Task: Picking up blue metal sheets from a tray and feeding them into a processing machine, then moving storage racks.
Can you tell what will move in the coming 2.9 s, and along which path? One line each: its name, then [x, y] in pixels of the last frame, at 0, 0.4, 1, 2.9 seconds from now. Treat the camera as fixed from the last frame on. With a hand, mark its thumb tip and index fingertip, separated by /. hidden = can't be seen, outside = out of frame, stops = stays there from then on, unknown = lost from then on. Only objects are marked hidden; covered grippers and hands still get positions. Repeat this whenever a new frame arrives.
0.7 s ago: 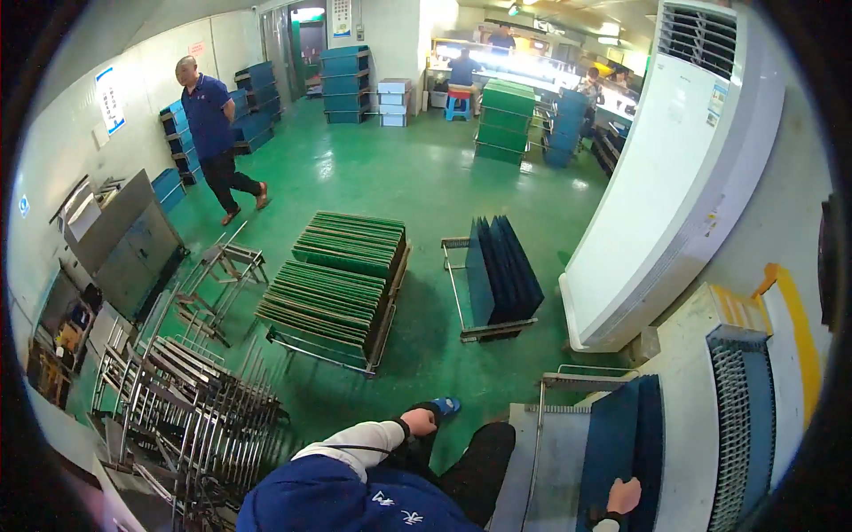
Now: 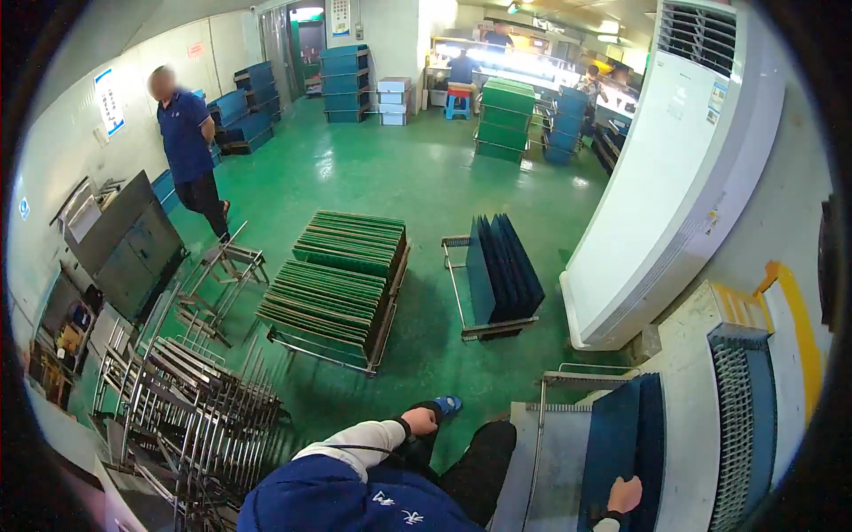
blue metal sheet: [611, 454] [610, 452] [610, 453] [709, 446]
right hand: [623, 481]/[634, 480] [621, 481]/[633, 480] [621, 481]/[633, 480] [710, 490]/[705, 491]

